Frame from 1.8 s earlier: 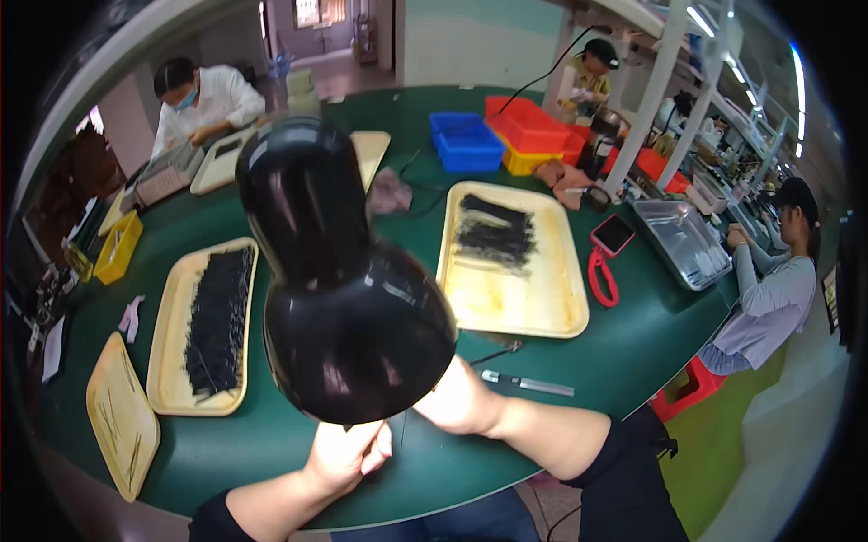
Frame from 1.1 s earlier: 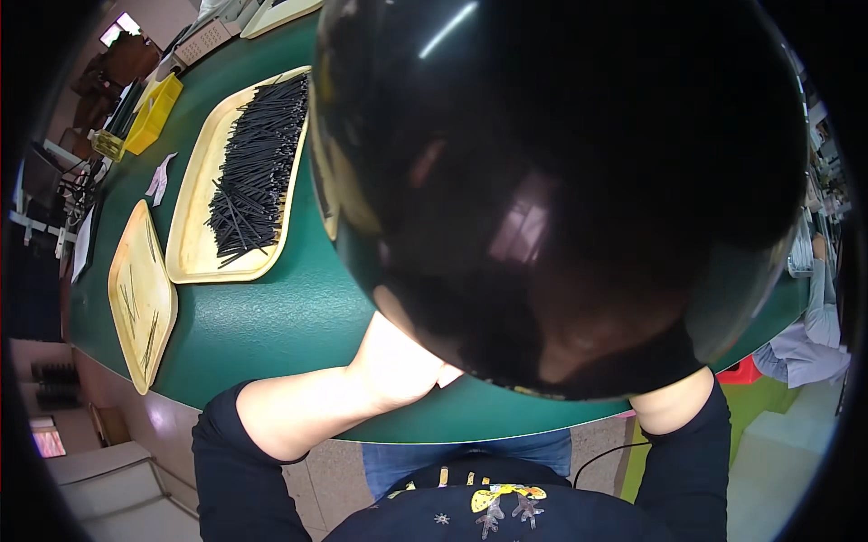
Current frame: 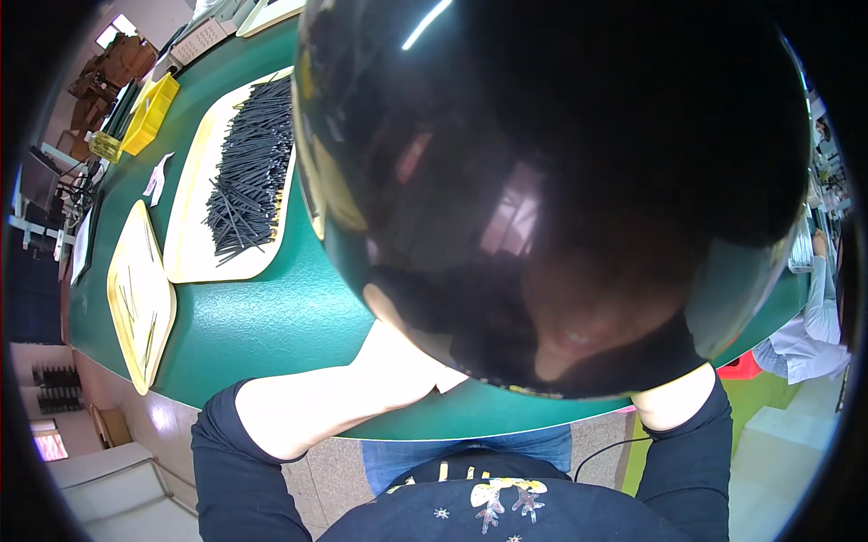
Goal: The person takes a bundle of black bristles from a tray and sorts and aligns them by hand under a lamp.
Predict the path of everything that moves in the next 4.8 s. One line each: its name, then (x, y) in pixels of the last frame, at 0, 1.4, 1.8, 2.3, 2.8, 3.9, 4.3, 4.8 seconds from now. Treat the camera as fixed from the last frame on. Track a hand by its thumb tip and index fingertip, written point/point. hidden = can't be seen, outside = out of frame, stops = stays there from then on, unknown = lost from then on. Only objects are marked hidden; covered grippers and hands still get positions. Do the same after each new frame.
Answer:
left hand: (475, 340)/(486, 335) (449, 309)/(476, 358) (463, 356)/(457, 358) (472, 359)/(472, 365) (471, 357)/(467, 352) (482, 342)/(472, 403) (465, 309)/(472, 333) (476, 326)/(472, 345)
right hand: (530, 269)/(510, 274) (558, 316)/(550, 226) (560, 327)/(543, 216) (532, 316)/(527, 243) (535, 322)/(536, 241) (519, 326)/(516, 321) (514, 291)/(516, 283) (534, 281)/(533, 269)

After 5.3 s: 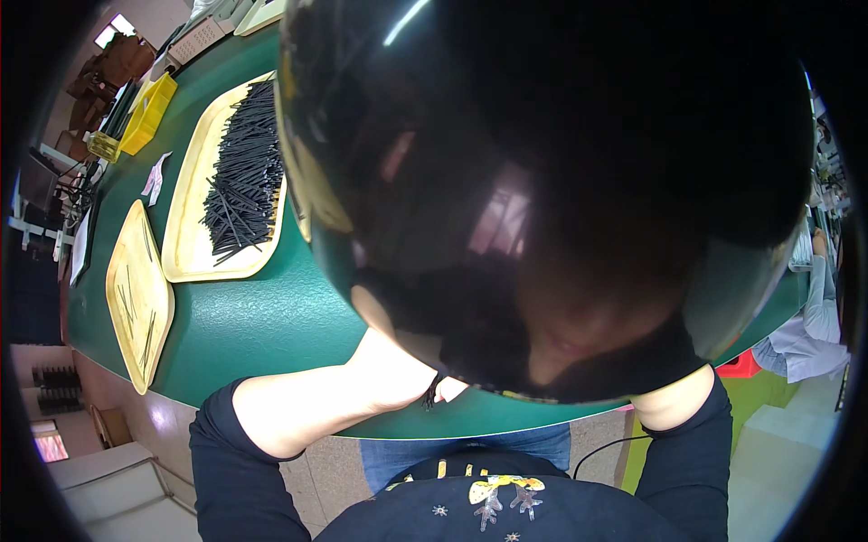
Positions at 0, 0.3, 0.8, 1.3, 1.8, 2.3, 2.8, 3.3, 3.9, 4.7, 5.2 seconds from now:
bundle of black bristles: (433, 390) (431, 400) (431, 400) (431, 399) (435, 394) (431, 396) (428, 395) (443, 407) (441, 389) (434, 394) hidden
left hand: (478, 335)/(482, 342) (474, 332)/(480, 344) (472, 328)/(482, 348) (474, 327)/(481, 354) (474, 328)/(481, 358) (467, 321)/(477, 357) (482, 340)/(462, 368) (499, 352)/(487, 400) (460, 355)/(459, 365) (455, 354)/(457, 335) (474, 355)/(479, 371)
right hand: (536, 328)/(527, 306) (561, 350)/(537, 313) (553, 350)/(533, 314) (532, 335)/(527, 319) (540, 339)/(535, 322) (530, 300)/(552, 263) (533, 287)/(531, 217) (534, 313)/(525, 233) (508, 318)/(511, 247) (541, 323)/(557, 202) (526, 310)/(539, 185)

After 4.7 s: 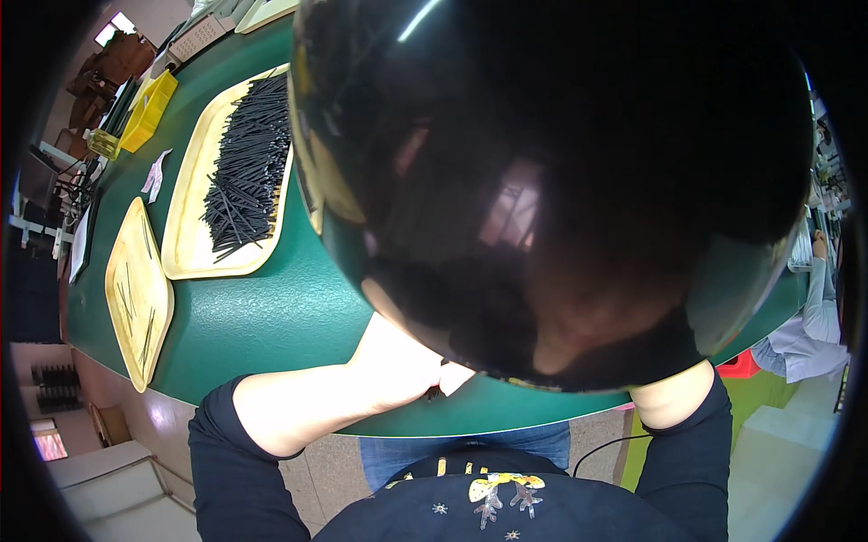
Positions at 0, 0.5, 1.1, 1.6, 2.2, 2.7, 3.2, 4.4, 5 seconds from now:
bundle of black bristles: (434, 392) hidden hidden hidden hidden hidden hidden hidden (460, 362)
left hand: (455, 352)/(456, 333) (474, 353)/(479, 369) (479, 352)/(482, 365) (472, 348)/(451, 375) (470, 351)/(455, 364) (478, 368)/(456, 382) (481, 355)/(482, 373) (478, 352)/(456, 386) (485, 356)/(489, 366)
right hand: (541, 321)/(557, 200) (526, 307)/(539, 183) (536, 336)/(525, 218) (526, 324)/(516, 233) (536, 321)/(528, 204) (531, 326)/(523, 222) (538, 335)/(524, 227) (528, 338)/(517, 231) (535, 330)/(523, 233)

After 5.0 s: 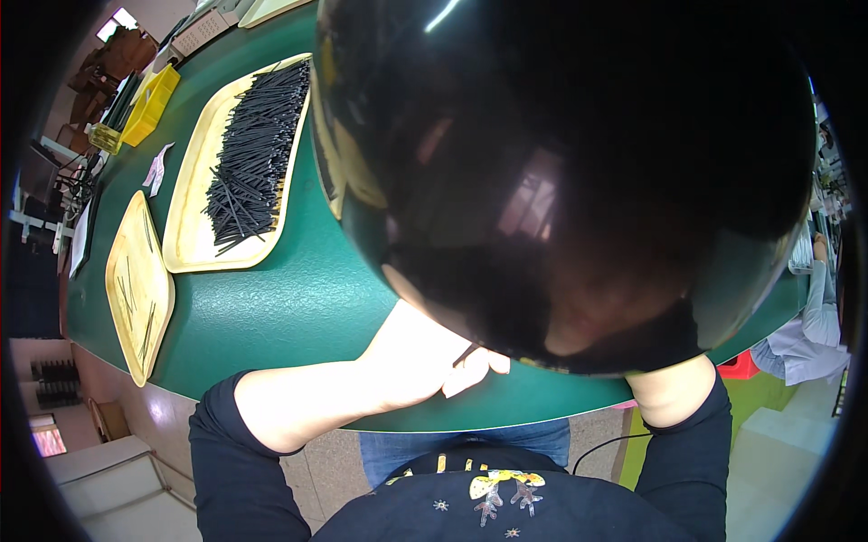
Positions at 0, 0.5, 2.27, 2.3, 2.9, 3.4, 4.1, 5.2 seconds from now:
bundle of black bristles: (464, 356) (447, 375) (456, 375) (457, 376) (453, 394) hidden hidden hidden
left hand: (489, 351)/(493, 361) (486, 342)/(477, 362) (482, 320)/(501, 361) (478, 324)/(499, 362) (486, 324)/(521, 358) (479, 313)/(485, 349) (476, 314)/(483, 362) (465, 304)/(465, 359)
right hand: (539, 325)/(529, 228) (514, 297)/(516, 285) (514, 302)/(503, 293) (514, 300)/(504, 292) (514, 295)/(513, 295) (539, 263)/(556, 177) (535, 304)/(551, 213) (540, 286)/(554, 255)

